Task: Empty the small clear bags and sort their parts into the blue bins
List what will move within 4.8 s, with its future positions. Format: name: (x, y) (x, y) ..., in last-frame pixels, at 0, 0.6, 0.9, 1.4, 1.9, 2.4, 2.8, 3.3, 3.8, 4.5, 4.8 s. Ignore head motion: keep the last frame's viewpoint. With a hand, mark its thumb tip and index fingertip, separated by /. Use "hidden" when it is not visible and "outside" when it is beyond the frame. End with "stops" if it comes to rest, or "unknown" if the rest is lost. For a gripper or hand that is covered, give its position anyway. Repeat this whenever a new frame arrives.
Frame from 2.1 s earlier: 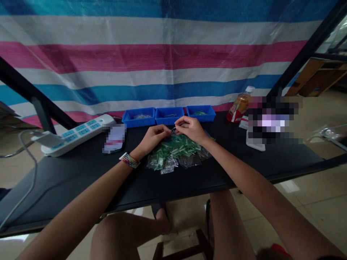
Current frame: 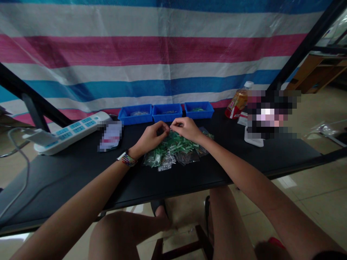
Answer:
small silver screw: (170, 129) (168, 125) (166, 125) (169, 124) (168, 124) (169, 124) (174, 114) hidden hidden hidden hidden
small clear bag of green parts: hidden hidden hidden hidden hidden hidden hidden hidden (171, 135) (167, 122) (167, 120)
left hand: (168, 133)/(169, 132) (167, 123)/(165, 129) (165, 122)/(163, 131) (167, 125)/(163, 127) (166, 122)/(161, 131) (167, 123)/(162, 127) (164, 125)/(165, 127) (168, 136)/(173, 130) (168, 135)/(168, 136) (168, 126)/(164, 124) (164, 119)/(162, 135)
right hand: (170, 127)/(172, 131) (170, 125)/(173, 124) (169, 126)/(170, 124) (170, 121)/(174, 121) (170, 124)/(175, 122) (170, 122)/(174, 122) (175, 115)/(178, 115) (183, 117)/(179, 115) (173, 132)/(175, 133) (167, 125)/(170, 124) (168, 123)/(170, 121)

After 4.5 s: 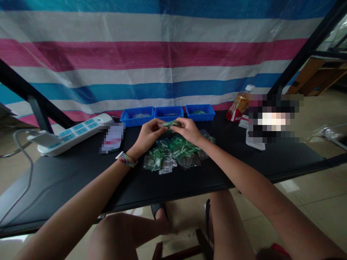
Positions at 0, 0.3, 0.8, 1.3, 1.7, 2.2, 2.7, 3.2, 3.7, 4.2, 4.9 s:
small clear bag of green parts: (170, 125) (170, 123) (170, 124) (183, 110) (199, 112) stops
small clear bag of green parts: hidden hidden hidden hidden hidden (174, 138) (178, 131) (175, 124) (171, 125) (166, 127) (169, 127)
left hand: (170, 128)/(166, 127) (166, 122)/(163, 137) (169, 126)/(165, 129) (172, 130)/(172, 128) (174, 142)/(178, 137) (170, 138)/(173, 135) (170, 138)/(172, 136) (174, 132)/(172, 130) (169, 128)/(165, 134) (164, 122)/(167, 133) (170, 130)/(168, 132)
right hand: (169, 128)/(172, 127) (170, 125)/(172, 124) (175, 123)/(169, 118) (189, 112)/(186, 113) (205, 112)/(202, 110) (176, 135)/(175, 134) (181, 125)/(177, 122) (178, 119)/(182, 118) (170, 128)/(174, 126) (173, 128)/(166, 130) (172, 126)/(173, 121)

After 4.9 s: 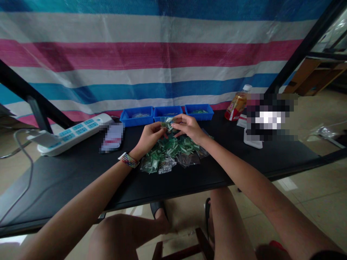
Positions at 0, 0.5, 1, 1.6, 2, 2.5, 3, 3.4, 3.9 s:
small clear bag of green parts: (169, 126) (199, 104) (199, 111) stops
small clear bag of green parts: hidden hidden (170, 134) (170, 129) (168, 126) (169, 123) (170, 125) (167, 122) (170, 128)
left hand: (170, 129)/(168, 131) (170, 135)/(171, 132) (167, 129)/(166, 125) (171, 130)/(166, 133) (172, 130)/(166, 131) (170, 129)/(164, 127) (163, 123)/(165, 129) (165, 126)/(160, 122) (170, 127)/(166, 130)
right hand: (171, 125)/(172, 120) (201, 107)/(199, 107) (178, 125)/(176, 125) (172, 127)/(173, 127) (167, 129)/(172, 126) (168, 126)/(173, 125) (172, 127)/(170, 127) (176, 123)/(172, 118) (171, 124)/(175, 125)

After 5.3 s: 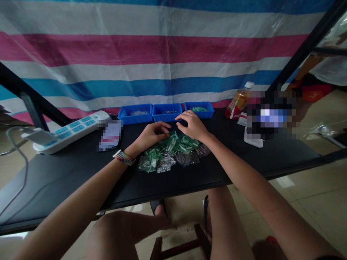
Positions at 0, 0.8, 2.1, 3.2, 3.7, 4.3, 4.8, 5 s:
small clear bag of green parts: (172, 137) (168, 120) (170, 117) (198, 109) stops
small clear bag of green parts: hidden hidden hidden (167, 139) (163, 127) (166, 124) (166, 122) (169, 124)
left hand: (171, 136)/(171, 128) (170, 126)/(162, 128) (168, 124)/(166, 121) (170, 132)/(167, 129) (164, 122)/(160, 118) (162, 118)/(162, 131) (168, 124)/(166, 127) (171, 126)/(166, 131)
right hand: (178, 124)/(175, 122) (170, 122)/(171, 119) (172, 118)/(174, 117) (177, 125)/(174, 123) (165, 131)/(165, 128) (171, 125)/(168, 128) (168, 123)/(168, 117) (167, 124)/(171, 122)

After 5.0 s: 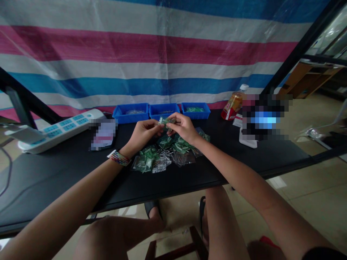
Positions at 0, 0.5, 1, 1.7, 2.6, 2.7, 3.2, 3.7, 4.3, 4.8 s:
small clear bag of green parts: (165, 123) (164, 130) (166, 120) (189, 111) (194, 108) (194, 108) (194, 108) hidden hidden hidden
small clear bag of green parts: (166, 142) (166, 142) (166, 142) (166, 142) (163, 128) (163, 125) (162, 123) (169, 115) (195, 108) (195, 108)
left hand: (167, 126)/(162, 131) (163, 123)/(161, 131) (163, 122)/(162, 122) (168, 139)/(171, 134) (164, 123)/(159, 125) (158, 116)/(156, 127) (162, 123)/(158, 121) (163, 125)/(163, 121) (161, 134)/(162, 135) (165, 127)/(165, 128)
right hand: (164, 124)/(167, 122) (167, 129)/(161, 130) (165, 125)/(163, 120) (187, 113)/(186, 108) (160, 128)/(165, 126) (162, 126)/(166, 124) (172, 120)/(163, 120) (173, 113)/(174, 114) (182, 116)/(179, 114) (162, 124)/(167, 129)

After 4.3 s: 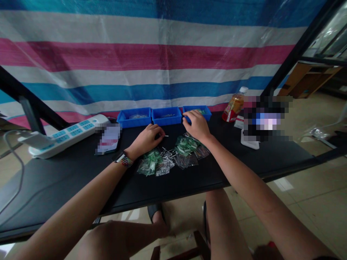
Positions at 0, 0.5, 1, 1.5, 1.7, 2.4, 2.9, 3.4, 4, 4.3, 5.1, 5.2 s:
small silver screw: (166, 136) (170, 130) (165, 125) (168, 126) (170, 123) hidden hidden hidden hidden hidden hidden hidden
small silver screw: hidden hidden hidden hidden hidden hidden (171, 136) (165, 130) (165, 126) (165, 127) (168, 124) (168, 123)
left hand: (164, 137)/(165, 138) (167, 131)/(167, 132) (165, 125)/(161, 133) (166, 127)/(161, 128) (163, 127)/(159, 126) (163, 147)/(166, 148) (169, 136)/(166, 136) (166, 131)/(160, 126) (166, 130)/(163, 127) (168, 131)/(163, 125) (165, 127)/(161, 128) (164, 125)/(161, 129)
right hand: (184, 119)/(181, 117) (165, 127)/(170, 132) (166, 128)/(167, 127) (170, 126)/(171, 125) (173, 123)/(176, 122) (182, 120)/(177, 121) (172, 128)/(169, 130) (165, 131)/(166, 131) (163, 126)/(169, 130) (162, 128)/(167, 130) (168, 123)/(172, 123) (168, 124)/(172, 123)

